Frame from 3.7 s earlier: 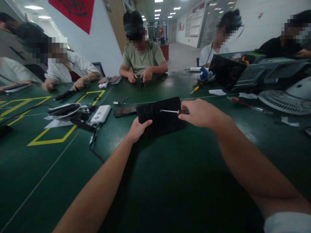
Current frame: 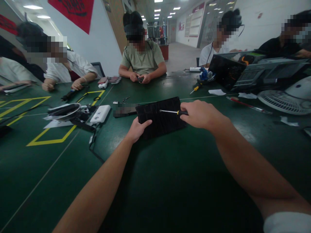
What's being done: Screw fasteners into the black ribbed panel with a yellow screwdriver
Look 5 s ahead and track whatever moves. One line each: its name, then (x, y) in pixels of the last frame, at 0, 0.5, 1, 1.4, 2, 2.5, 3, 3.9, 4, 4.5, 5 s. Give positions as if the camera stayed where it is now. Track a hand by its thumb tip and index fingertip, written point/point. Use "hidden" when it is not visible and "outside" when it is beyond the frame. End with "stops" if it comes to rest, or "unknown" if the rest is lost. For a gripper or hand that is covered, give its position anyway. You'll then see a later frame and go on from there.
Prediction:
yellow and black screwdriver: (178, 113) (179, 112) (179, 112) (179, 111) (178, 111) (178, 111) (179, 110) (185, 109) (186, 108) stops
black ribbed panel: (160, 117) (161, 117) (161, 117) (161, 117) (161, 117) (161, 117) (162, 116) (162, 116) (162, 116) (162, 116) (167, 118)
right hand: (183, 115)/(183, 114) (182, 114)/(183, 115) (181, 113)/(184, 115) (182, 113)/(183, 113) (182, 114)/(183, 111) (183, 113)/(183, 111) (183, 112)/(183, 111) (189, 112)/(190, 109) (190, 111)/(191, 108) (192, 108)/(192, 106) (191, 108)/(191, 106)

